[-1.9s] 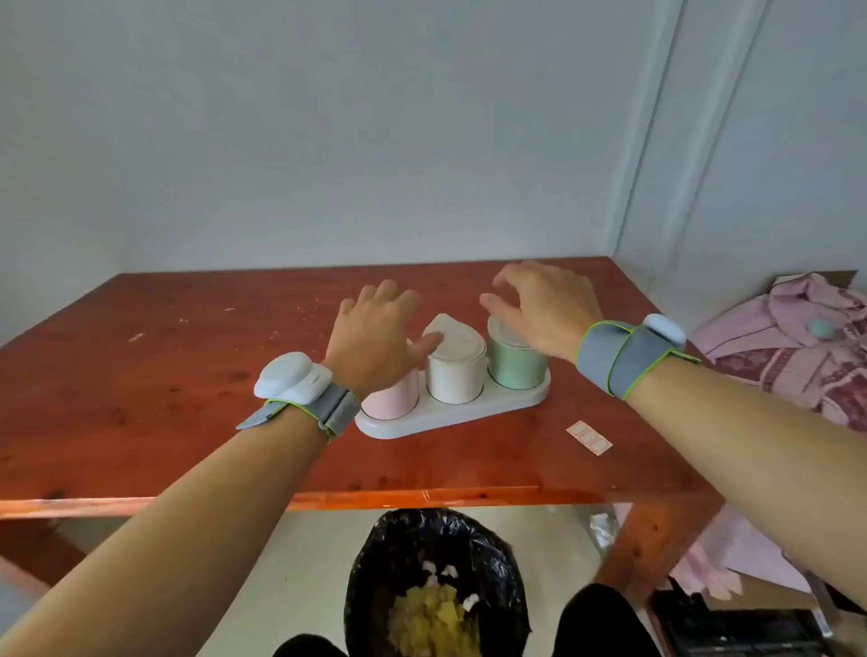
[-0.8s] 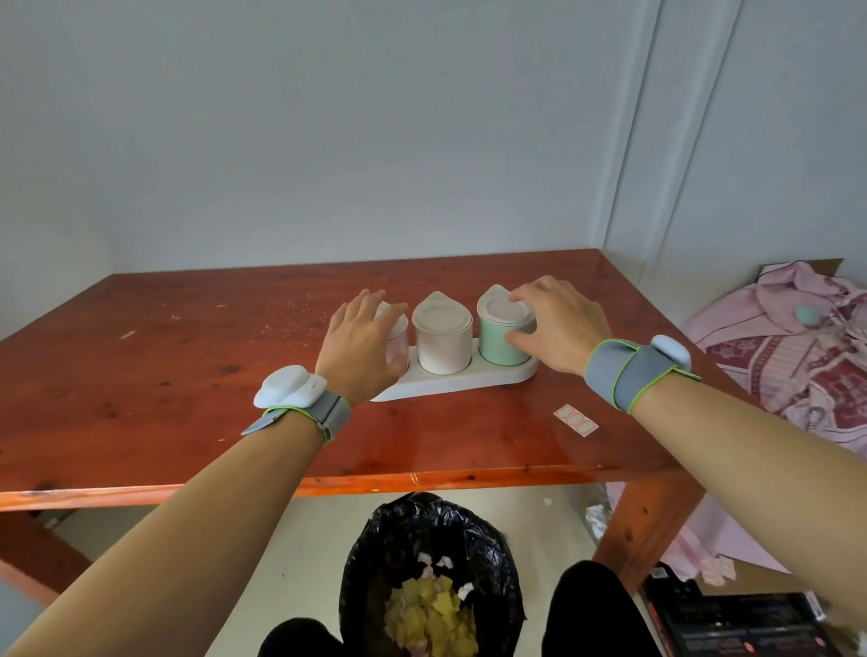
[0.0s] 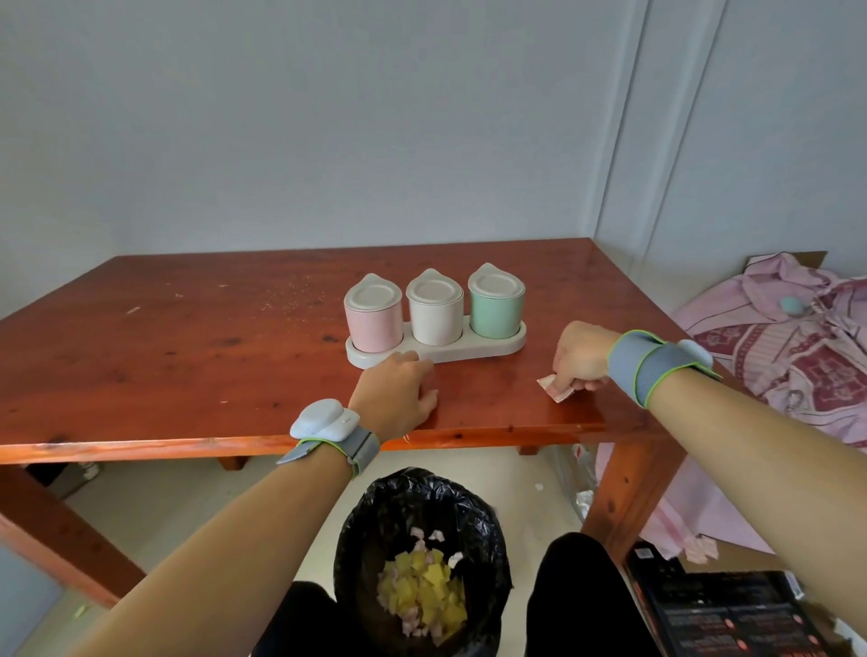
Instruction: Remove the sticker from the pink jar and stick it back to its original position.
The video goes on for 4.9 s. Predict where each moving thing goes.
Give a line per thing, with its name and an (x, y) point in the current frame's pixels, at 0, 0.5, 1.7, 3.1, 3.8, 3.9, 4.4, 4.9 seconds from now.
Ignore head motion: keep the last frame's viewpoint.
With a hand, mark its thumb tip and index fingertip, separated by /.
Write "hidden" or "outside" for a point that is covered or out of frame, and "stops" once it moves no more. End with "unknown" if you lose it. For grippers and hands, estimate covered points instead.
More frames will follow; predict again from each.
sticker sheet with yellow backing: (555, 387) (452, 368) (413, 374) (413, 384) (414, 385) (413, 385) (413, 378) (410, 389)
small red-bordered white sticker: hidden (453, 354) (423, 370) (421, 383) (423, 384) (422, 384) (432, 377) (426, 384)
small red-bordered white sticker: hidden (453, 368) (413, 375) hidden hidden hidden (412, 378) hidden
small red-bordered white sticker: hidden (452, 381) (402, 375) hidden hidden hidden (401, 375) hidden
left hand: (437, 386)/(431, 376) (411, 380)/(413, 377) (417, 376)/(421, 383) (418, 383)/(425, 392) (422, 381)/(426, 388) (421, 380)/(427, 387) (405, 377)/(407, 366) (414, 375)/(413, 377)
right hand: (554, 394)/(566, 387) (460, 363)/(457, 365) (428, 375)/(429, 373) (427, 390)/(423, 392) (428, 388)/(426, 394) (431, 389)/(429, 393) (440, 384)/(439, 388) (433, 387)/(434, 393)

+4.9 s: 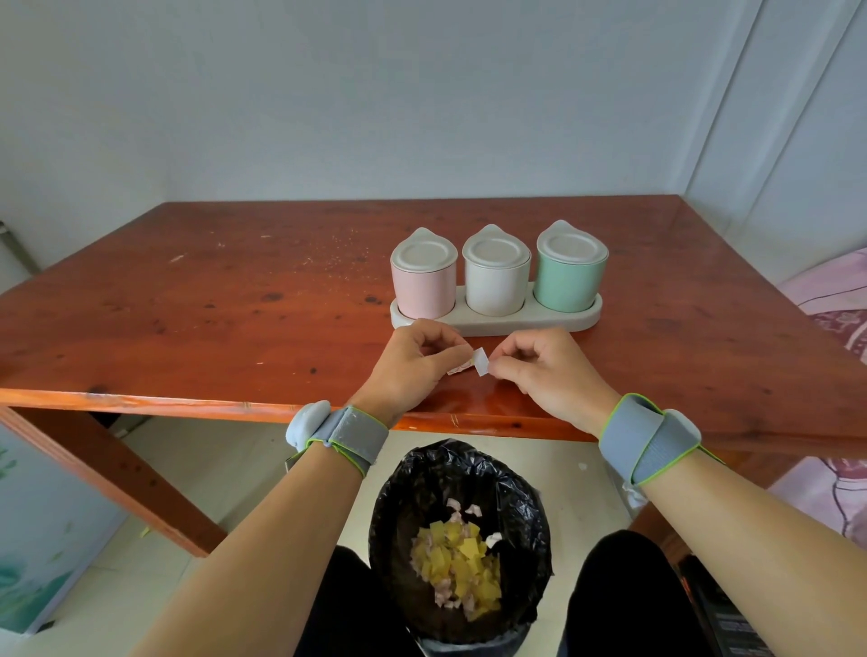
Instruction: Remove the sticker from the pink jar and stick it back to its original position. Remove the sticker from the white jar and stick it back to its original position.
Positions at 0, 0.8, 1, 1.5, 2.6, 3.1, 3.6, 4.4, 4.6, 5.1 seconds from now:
sticker sheet with yellow backing: (462, 366) (458, 360) (458, 360) (458, 360) (458, 360) (458, 360) (458, 360) (459, 364) (467, 353) (462, 336)
small red-bordered white sticker: (481, 362) (466, 345) (459, 342) (431, 298) (420, 295) stops
small red-bordered white sticker: hidden hidden hidden (458, 361) (458, 361) (458, 361) (458, 361) (464, 355) (465, 354) (461, 336)
small red-bordered white sticker: hidden hidden hidden (448, 364) (448, 364) (448, 364) (448, 364) (452, 366) (455, 352) (451, 326)
left hand: (468, 350)/(467, 352) (452, 337)/(461, 345) (447, 337)/(461, 342) (388, 301)/(384, 256) (409, 292)/(413, 256) (424, 299)/(413, 260) (430, 292)/(412, 263) (397, 301)/(406, 250) (394, 308)/(391, 275) (448, 335)/(446, 348)
right hand: (489, 366)/(491, 373) (483, 354)/(486, 352) (477, 343)/(477, 351) (441, 301)/(444, 305) (432, 296)/(432, 300) (466, 316)/(465, 309) (474, 321)/(464, 310) (453, 364)/(463, 354) (461, 349)/(467, 351) (461, 329)/(462, 330)

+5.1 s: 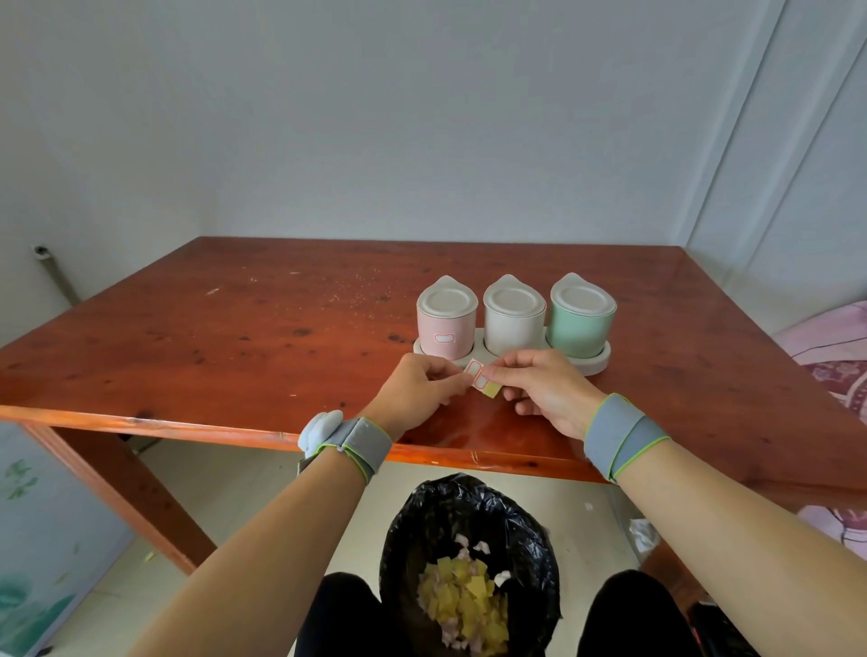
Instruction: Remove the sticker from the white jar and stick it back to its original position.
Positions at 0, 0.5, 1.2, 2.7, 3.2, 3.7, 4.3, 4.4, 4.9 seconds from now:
sticker sheet with yellow backing: (482, 378) (473, 381) (458, 380) (465, 382) (466, 385) (457, 391) (465, 399) stops
small red-bordered white sticker: (481, 378) (473, 381) (461, 380) (466, 382) (468, 385) (484, 381) (477, 385) (474, 378) (487, 372)
left hand: (470, 377)/(467, 388) (464, 381)/(467, 386) (456, 381)/(462, 384) (463, 380)/(468, 387) (463, 383)/(471, 389) (444, 382)/(454, 372) (468, 371)/(464, 386) (461, 369)/(457, 378) (479, 368)/(475, 376)
right hand: (482, 372)/(483, 372) (484, 377)/(480, 374) (469, 389)/(468, 388) (476, 392)/(470, 389) (475, 392)/(474, 394) (493, 388)/(492, 393) (486, 387)/(488, 397) (496, 379)/(494, 382) (502, 369)/(501, 377)

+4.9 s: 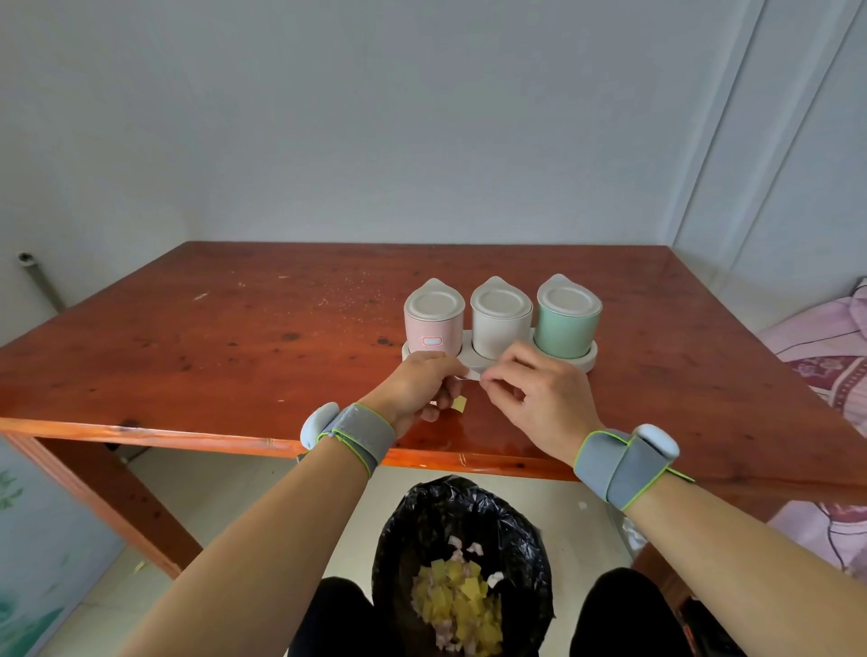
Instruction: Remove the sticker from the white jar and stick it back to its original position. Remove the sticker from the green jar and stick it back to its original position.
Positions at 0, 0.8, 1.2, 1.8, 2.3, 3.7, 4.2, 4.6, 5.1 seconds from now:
sticker sheet with yellow backing: (457, 404) (457, 404) (457, 404) (457, 404) (457, 404) (457, 404) (452, 403) (458, 392) (471, 381)
small red-bordered white sticker: (473, 374) (507, 342) stops
small red-bordered white sticker: hidden hidden hidden hidden hidden (436, 399) (438, 396) (454, 384) (474, 369)
left hand: (465, 371)/(462, 378) (494, 343)/(497, 293) (491, 333)/(495, 296) (491, 336)/(494, 299) (519, 335)/(492, 302) (431, 381)/(427, 372) (446, 401)/(438, 397) (451, 390)/(446, 387) (464, 367)/(464, 374)
right hand: (487, 372)/(488, 379) (512, 346)/(514, 347) (510, 347)/(511, 348) (536, 365)/(535, 348) (541, 369)/(534, 348) (501, 357)/(512, 364) (471, 387)/(483, 385) (467, 396)/(469, 396) (473, 401)/(477, 399)

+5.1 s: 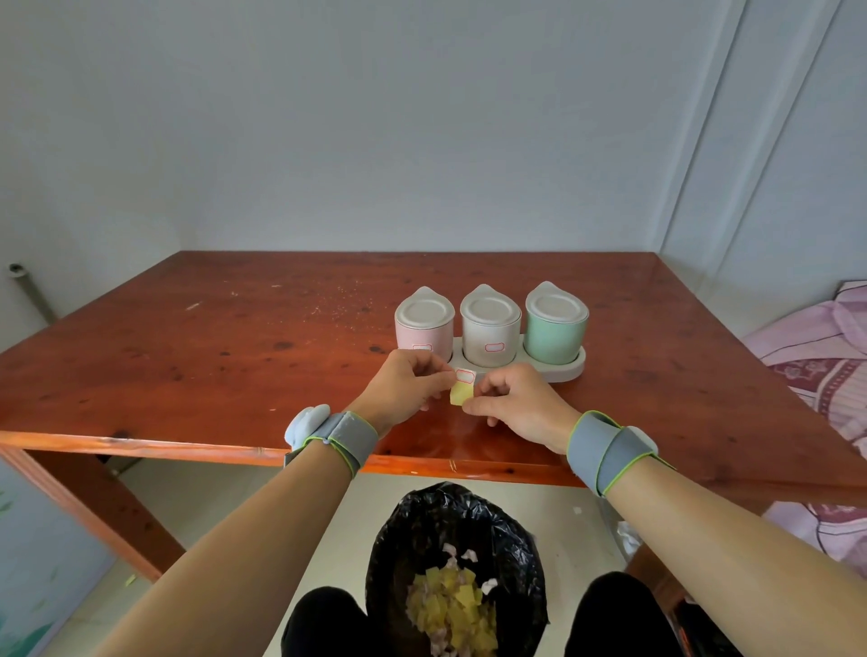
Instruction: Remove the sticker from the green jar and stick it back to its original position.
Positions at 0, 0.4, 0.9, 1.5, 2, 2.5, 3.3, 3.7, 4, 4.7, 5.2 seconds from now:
sticker sheet with yellow backing: (462, 387) (468, 399) (477, 377) (472, 380) (470, 391) (474, 392) (470, 396) (471, 401) (472, 403) (467, 396) (484, 405)
small red-bordered white sticker: (465, 375) (473, 384) (486, 372) (484, 379) hidden hidden hidden hidden (486, 403) (481, 404) (519, 379)
left hand: (455, 374)/(455, 381) (462, 381)/(463, 388) (470, 380)/(474, 381) (469, 387)/(473, 392) (469, 391)/(477, 395) (472, 390)/(479, 392) (472, 402)/(477, 398) (468, 409)/(478, 403) (469, 410)/(479, 402) (463, 400)/(467, 404) (480, 400)/(480, 384)
right hand: (463, 407)/(468, 406) (479, 390)/(480, 388) (492, 381)/(494, 388) (488, 386)/(488, 386) (484, 397)/(482, 394) (482, 397)/(481, 399) (482, 392)/(481, 397) (483, 397)/(480, 399) (488, 396)/(484, 394) (485, 395)/(483, 397) (532, 379)/(533, 380)

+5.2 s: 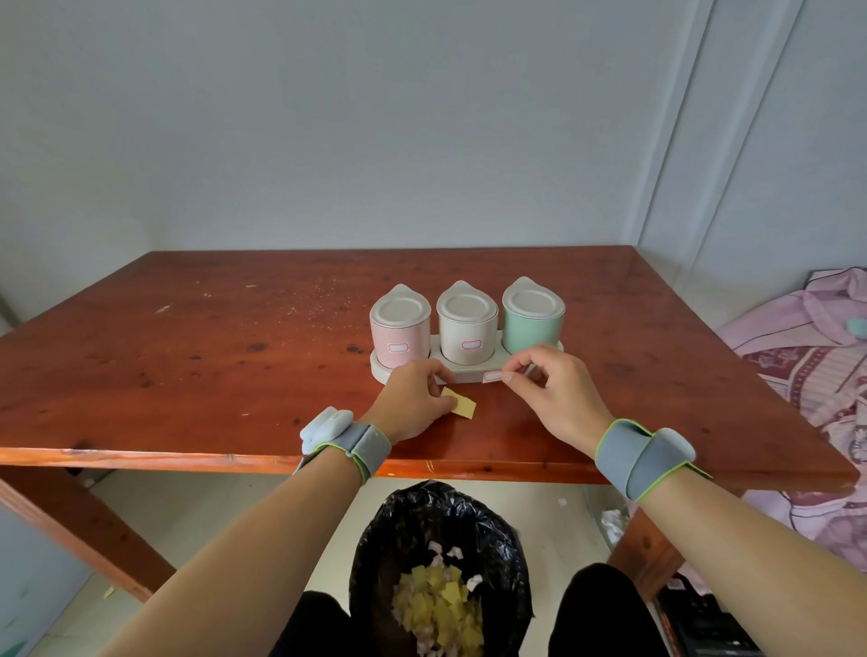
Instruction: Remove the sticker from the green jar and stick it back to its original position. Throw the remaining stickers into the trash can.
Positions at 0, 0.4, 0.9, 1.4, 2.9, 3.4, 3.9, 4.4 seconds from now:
pink lidded jar: (400, 328) (400, 328) (400, 328) (400, 328) (400, 328) (400, 328) (400, 328) (388, 315)
white lidded jar: (467, 324) (467, 324) (467, 324) (467, 324) (467, 324) (467, 324) (467, 324) (446, 319)
green lidded jar: (532, 316) (532, 316) (535, 314) (535, 314) (525, 325) (520, 324) (512, 325) (498, 325)
white oval jar tray: (467, 370) (467, 370) (467, 370) (467, 370) (467, 370) (467, 370) (467, 370) (447, 364)
small red-bordered white sticker: (492, 377) (544, 346) (540, 337) (539, 334) (520, 340) (520, 340) hidden hidden
left hand: (454, 398)/(455, 383) (501, 347)/(501, 316) (529, 336)/(525, 295) (529, 324)/(525, 297) (512, 329)/(513, 309) (491, 350)/(514, 303) (415, 335)/(418, 324) (356, 377)/(362, 342)
right hand: (505, 376)/(506, 377) (557, 350)/(554, 350) (551, 334)/(549, 337) (556, 331)/(552, 332) (547, 368)/(548, 339) (536, 342)/(540, 311) (508, 341)/(525, 319) (467, 341)/(479, 303)

